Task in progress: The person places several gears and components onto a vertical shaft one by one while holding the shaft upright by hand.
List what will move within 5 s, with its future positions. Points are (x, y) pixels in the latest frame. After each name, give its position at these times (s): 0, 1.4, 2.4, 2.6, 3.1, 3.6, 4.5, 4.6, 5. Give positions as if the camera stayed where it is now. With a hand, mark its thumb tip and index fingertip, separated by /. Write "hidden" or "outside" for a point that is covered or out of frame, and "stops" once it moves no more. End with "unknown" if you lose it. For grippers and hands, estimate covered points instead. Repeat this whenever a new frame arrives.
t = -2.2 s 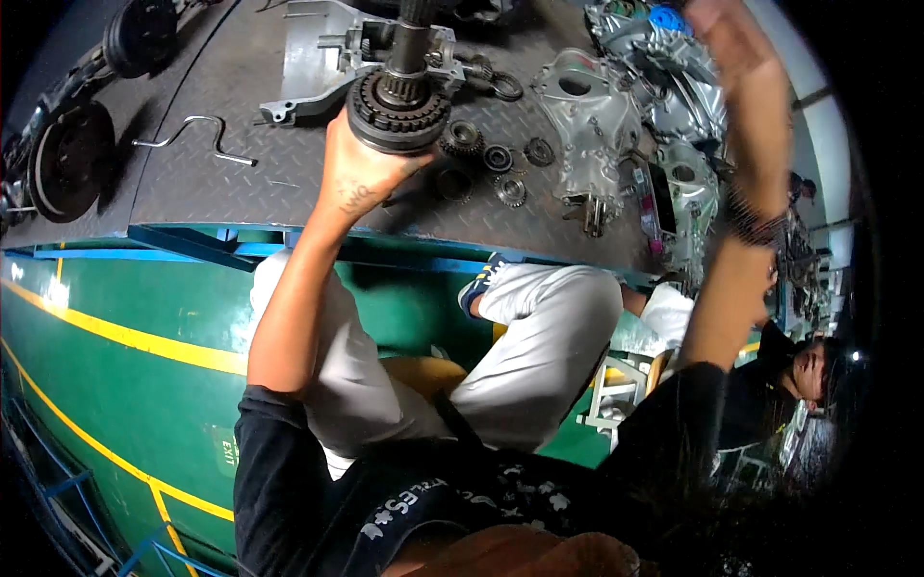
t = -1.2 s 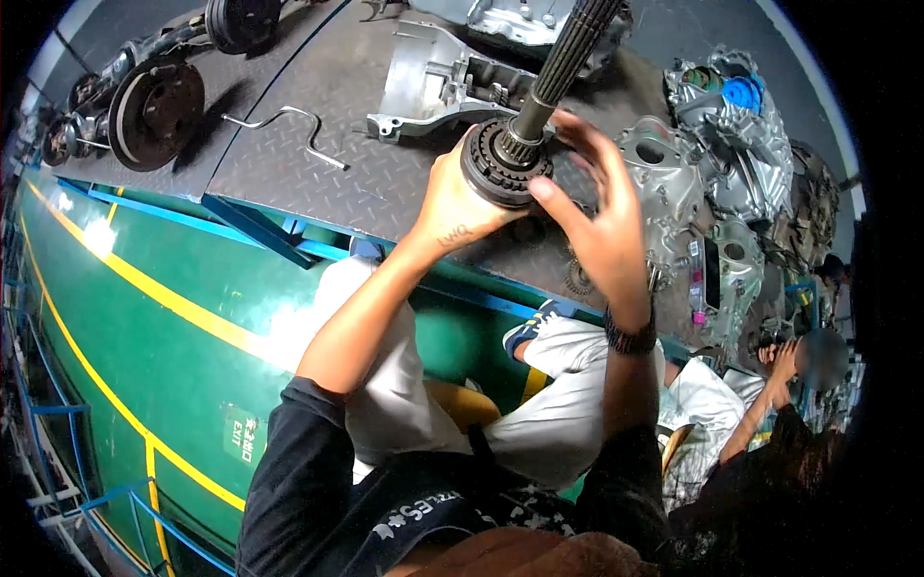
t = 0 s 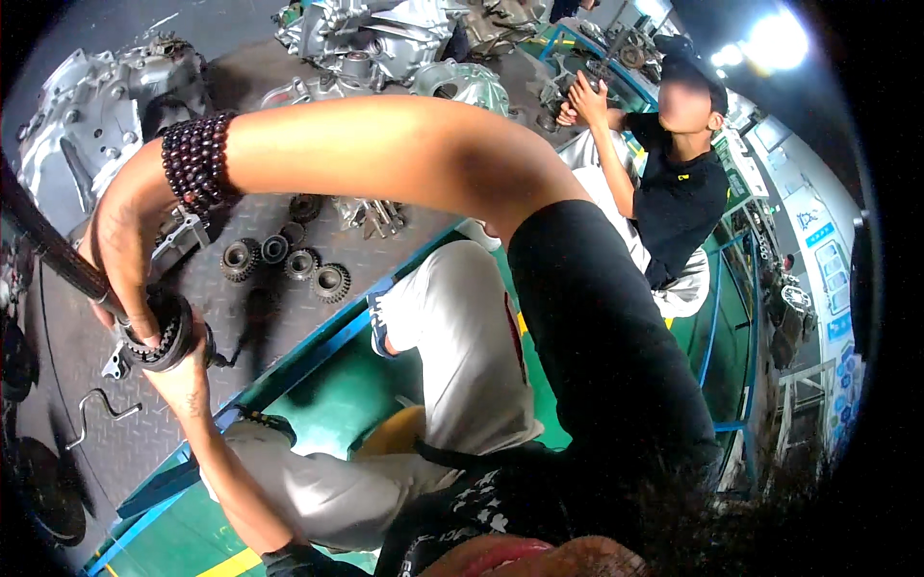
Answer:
splined shaft with gear hub: (113, 300) (109, 316) (112, 317) (111, 328) (149, 274) (130, 283) (136, 273) (127, 277) (130, 280)
thin steel spacer ring: hidden hidden (420, 130) (393, 132) (313, 236) (343, 236) (86, 281) (38, 296) (135, 323)
left hand: (195, 317)/(159, 304) (179, 317)/(154, 311) (183, 316)/(159, 310) (184, 328)/(163, 323) (213, 318)/(170, 302) (203, 315)/(175, 302) (199, 314)/(163, 298) stops

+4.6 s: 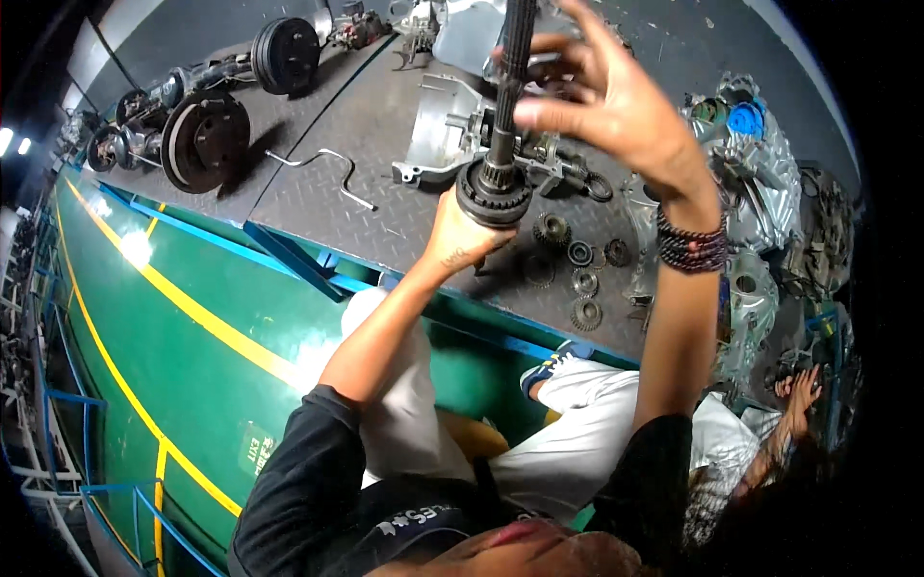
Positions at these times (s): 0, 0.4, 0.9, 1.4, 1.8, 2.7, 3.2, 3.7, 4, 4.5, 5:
splined shaft with gear hub: (501, 149) (504, 153) (494, 149) (504, 159) (450, 143) (460, 135) (498, 169) (521, 160) (522, 160) (523, 159) (510, 159)
thin steel spacer ring: (511, 89) (507, 181) (543, 185) (561, 195) hidden hidden hidden hidden (617, 277) (610, 273) (610, 273)
dark brass synchronizer ring: (539, 268) (539, 268) (539, 268) (539, 268) (539, 268) (539, 268) (539, 268) (539, 268) (539, 268) (539, 273) (674, 67)
left hand: (515, 230)/(503, 190) (520, 229)/(506, 186) (519, 222)/(508, 194) (522, 231)/(513, 203) (493, 205)/(483, 184) (501, 216)/(491, 188) (523, 232)/(512, 198) (522, 235)/(507, 194) (532, 238)/(521, 200) (530, 237)/(512, 195) (525, 231)/(505, 180)
right hand: (519, 119)/(519, 9) (516, 202)/(514, 144) (531, 240)/(539, 190) (513, 256)/(543, 203) (494, 222)/(515, 175) (497, 217)/(465, 179) (574, 134)/(513, 108) unknown

